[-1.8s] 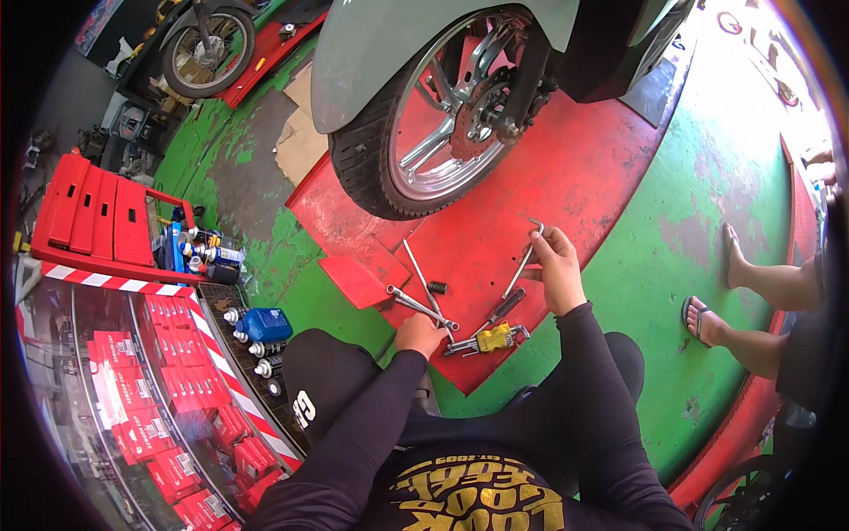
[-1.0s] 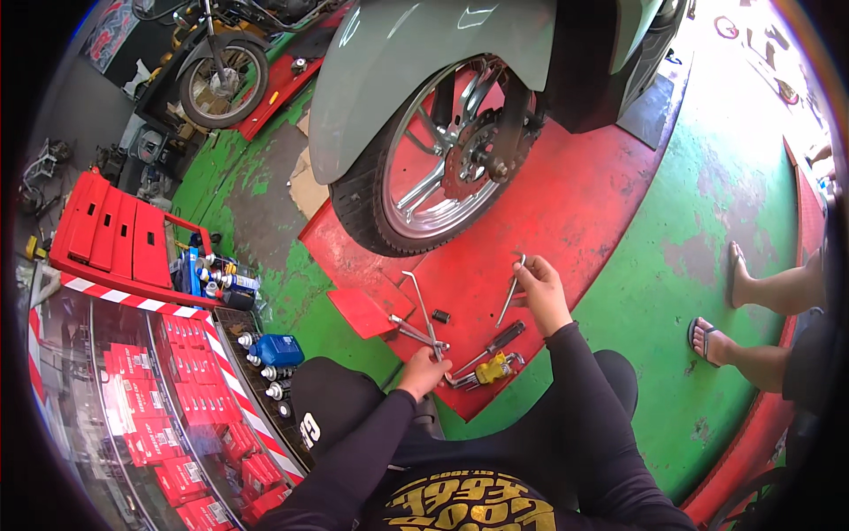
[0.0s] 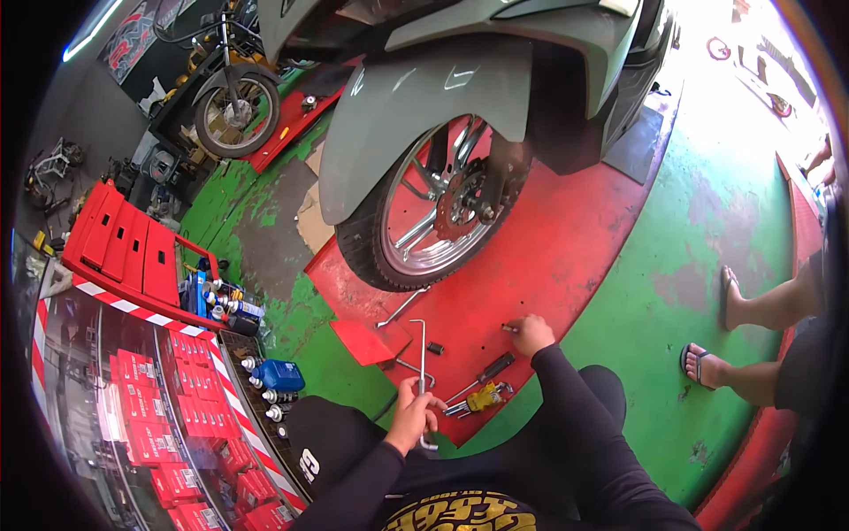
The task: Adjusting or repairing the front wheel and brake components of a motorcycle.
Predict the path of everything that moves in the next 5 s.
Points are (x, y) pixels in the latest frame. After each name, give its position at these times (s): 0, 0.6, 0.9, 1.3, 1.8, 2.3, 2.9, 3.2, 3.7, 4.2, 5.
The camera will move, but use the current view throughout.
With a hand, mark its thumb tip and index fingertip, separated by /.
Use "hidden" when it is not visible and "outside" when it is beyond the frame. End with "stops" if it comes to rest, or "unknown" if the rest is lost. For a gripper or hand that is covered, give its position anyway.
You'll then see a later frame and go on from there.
long bent steel socket wrench: (422, 376) (375, 375) (430, 425) (456, 388) (444, 296) (440, 287) (446, 288) (444, 290) (448, 296) (474, 284) (439, 272)
left hand: (424, 393)/(423, 383) (420, 396)/(405, 384) (468, 411)/(456, 393) (410, 408)/(425, 397) (396, 337)/(407, 329) (389, 314)/(405, 309) (410, 308)/(414, 319) (416, 309)/(404, 324) (422, 314)/(413, 327) (462, 308)/(458, 308) (393, 305)/(406, 290)
right hand: (513, 332)/(512, 328) (451, 400)/(436, 420) (484, 359)/(463, 378) (505, 323)/(494, 337) (483, 238)/(470, 255) (481, 226)/(469, 242) (479, 229)/(465, 242) (481, 230)/(462, 243) (482, 231)/(465, 246) (479, 235)/(477, 246) (471, 215)/(458, 234)

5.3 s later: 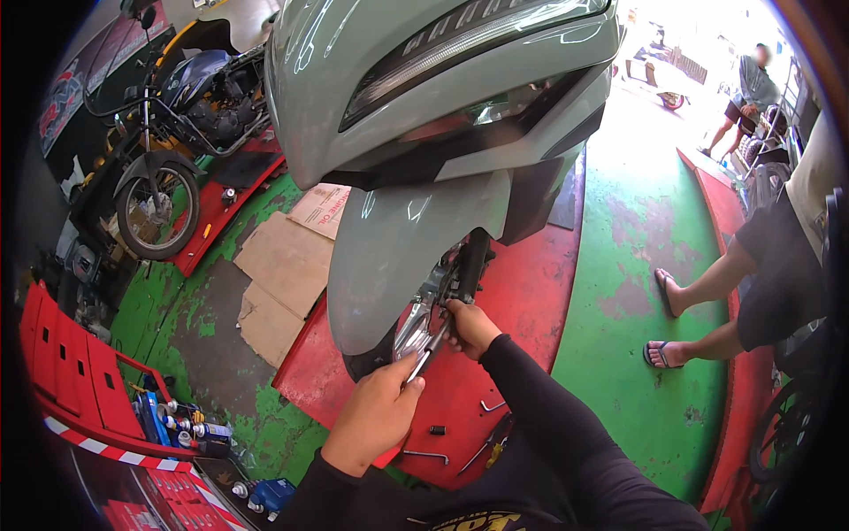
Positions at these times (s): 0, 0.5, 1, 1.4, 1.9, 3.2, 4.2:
long bent steel socket wrench: (428, 354) (429, 348) (427, 357) (435, 369) (456, 358) (474, 404) (476, 405)
gray-green scooter: (435, 146) (435, 146) (435, 146) (435, 146) (435, 146) (435, 146) (450, 111)
left hand: (416, 385)/(419, 367) (410, 382)/(404, 377) (410, 391)/(397, 398) (429, 410)/(424, 410) (446, 394)/(450, 391) (374, 417)/(355, 402) (398, 374)/(353, 347)
right hand: (452, 300)/(445, 318) (449, 302)/(441, 320) (449, 300)/(437, 314) (447, 310)/(448, 318) (467, 302)/(466, 302) (470, 389)/(473, 380) (547, 139)/(577, 98)

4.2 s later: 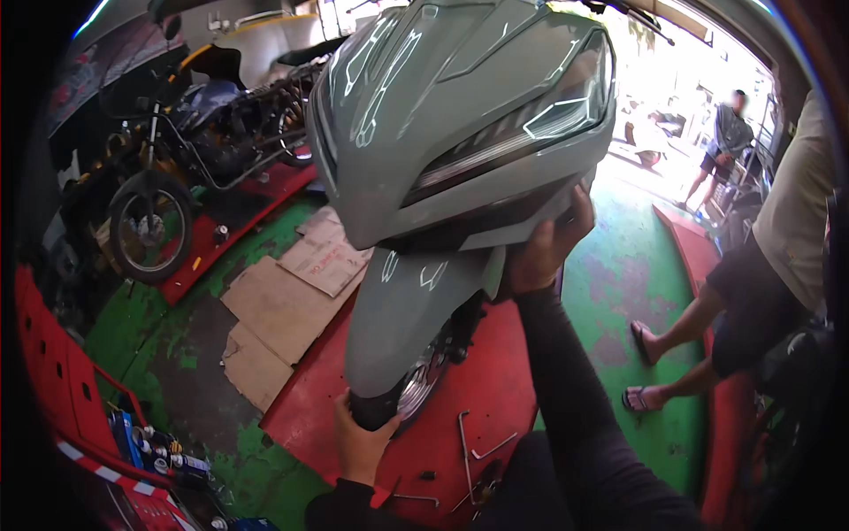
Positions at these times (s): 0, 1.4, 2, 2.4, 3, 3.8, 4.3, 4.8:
long bent steel socket wrench: (466, 455) (466, 455) (466, 455) (459, 461) (451, 443) (413, 389) (411, 383) (403, 394)
scooter front wheel with chrome rim: (409, 385) (387, 392) (397, 367) stops
gray-green scooter: (458, 186) (428, 203) (427, 218) stops
left hand: (398, 421)/(355, 395) (391, 437)/(366, 419) (362, 445)/(319, 401) (366, 455)/(362, 449) (447, 476)/(448, 468) (382, 438)/(385, 420) (380, 420)/(385, 401) (388, 422)/(381, 420)
right hand: (545, 220)/(571, 185) (518, 212)/(549, 159) (553, 229)/(575, 195) (449, 438)/(462, 441) (450, 423)/(455, 427) (422, 371)/(408, 384) (423, 365)/(408, 377) (422, 363)/(409, 373)

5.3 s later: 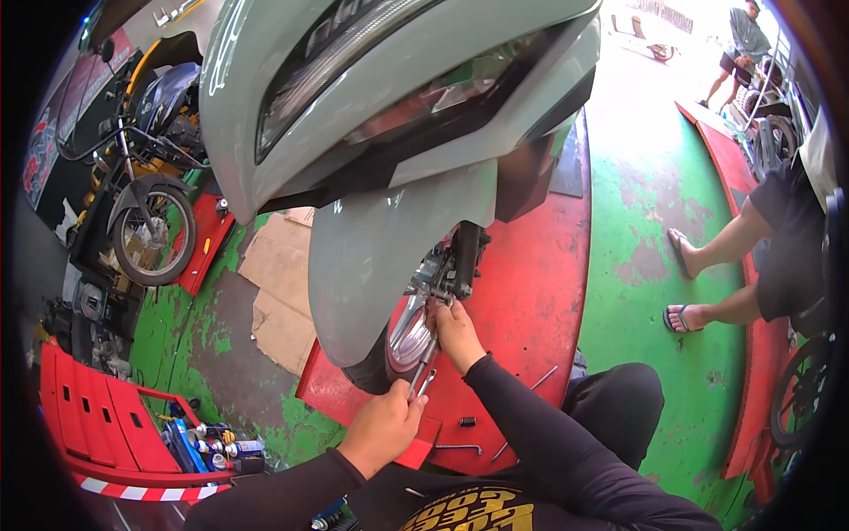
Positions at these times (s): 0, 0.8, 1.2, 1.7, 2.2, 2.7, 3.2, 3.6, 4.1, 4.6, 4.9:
long bent steel socket wrench: (426, 358) (460, 362) (434, 364) (446, 360) (485, 393) (476, 402) stops
scooter front wheel with chrome rim: (405, 331) (405, 331) (405, 331) (405, 331) (405, 331) (405, 331) (411, 317) (408, 323) (416, 340) (429, 347) (439, 339)
gray-green scooter: (401, 146) (401, 146) (401, 146) (401, 146) (401, 146) (401, 146) (402, 117) (390, 121) (394, 121) (407, 138) (424, 138)
left hand: (420, 403)/(405, 406) (453, 403)/(456, 399) (420, 404)/(428, 391) (441, 397)/(442, 387) (462, 415)/(464, 410) (404, 405)/(380, 393) (393, 379)/(343, 361) (393, 383)/(342, 366) (424, 394)/(388, 376) (427, 411)/(394, 395) (427, 405)/(393, 386)
right hand: (443, 307)/(436, 311) (469, 313)/(466, 324) (451, 305)/(443, 325) (447, 314)/(450, 325) (508, 360)/(518, 374) (588, 181)/(596, 147) (556, 159)/(568, 75) (563, 123)/(568, 47) (579, 111)/(576, 41) (612, 112)/(600, 50) (633, 98)/(628, 52)

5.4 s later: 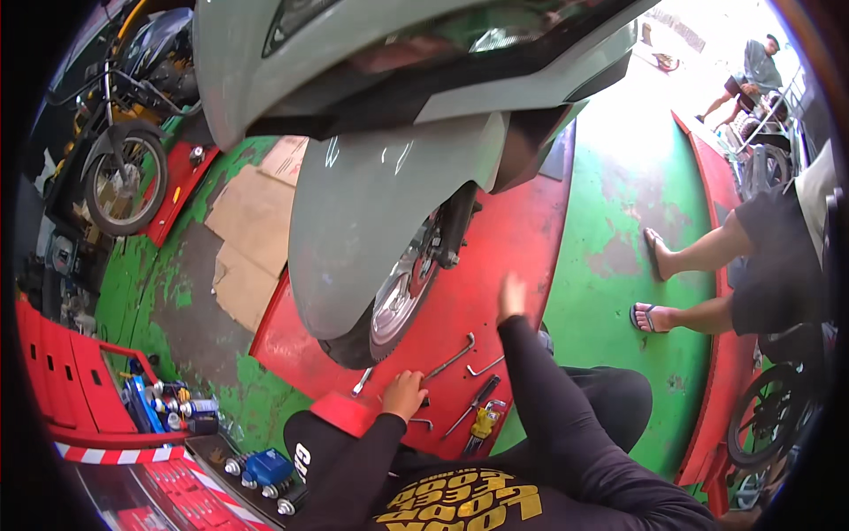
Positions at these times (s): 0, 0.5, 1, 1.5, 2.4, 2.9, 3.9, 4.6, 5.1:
long bent steel socket wrench: (442, 368) (452, 358) (413, 342) (409, 336) (406, 341) (395, 342) (408, 334) (428, 336) (415, 319)
left hand: (423, 390)/(419, 377) (435, 378)/(434, 366) (405, 386)/(406, 360) (401, 381)/(403, 348) (389, 395)/(389, 371) (393, 388)/(393, 344) (403, 364)/(385, 371) (422, 371)/(420, 365) (410, 371)/(410, 345)
right hand: (528, 252)/(523, 253) (470, 318)/(481, 313) (427, 288)/(423, 294) (424, 277)/(426, 288) (421, 279)/(424, 282) (424, 268)/(414, 283) (428, 270)/(414, 288) (441, 280)/(434, 289) (433, 259)/(424, 275)

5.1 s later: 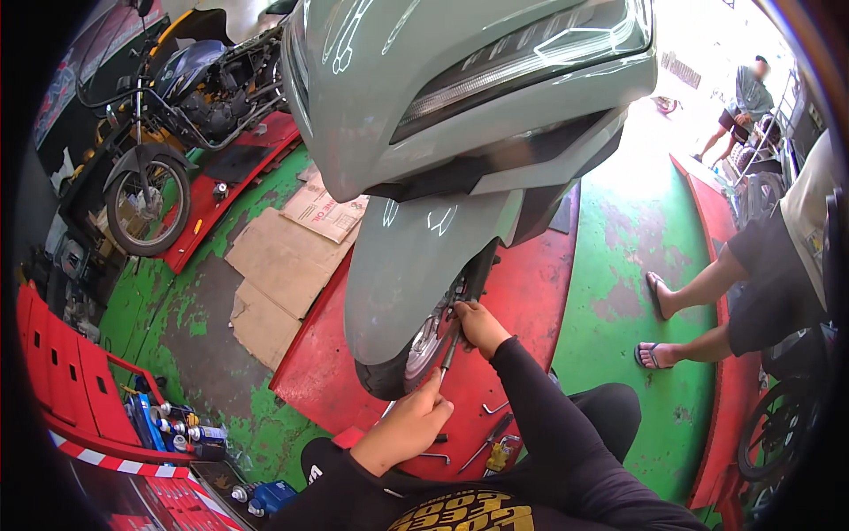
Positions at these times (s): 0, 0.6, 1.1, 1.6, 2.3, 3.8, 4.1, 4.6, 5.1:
long bent steel socket wrench: (448, 353) (444, 366) (449, 361) (463, 341) (455, 366) (445, 409) stops
left hand: (445, 397)/(442, 377) (442, 400)/(434, 388) (446, 388)/(444, 382) (464, 353)/(465, 351) (450, 397)/(458, 392) (435, 419)/(435, 410) (420, 433)/(416, 424) (488, 469)/(482, 464) (490, 428)/(479, 422)
right hand: (460, 303)/(452, 318) (457, 309)/(455, 318) (458, 314)/(462, 320) (467, 317)/(470, 312) (461, 307)/(455, 316) (486, 430)/(480, 422) (479, 398)/(472, 388) (505, 385)/(499, 382) (516, 398)/(513, 399)

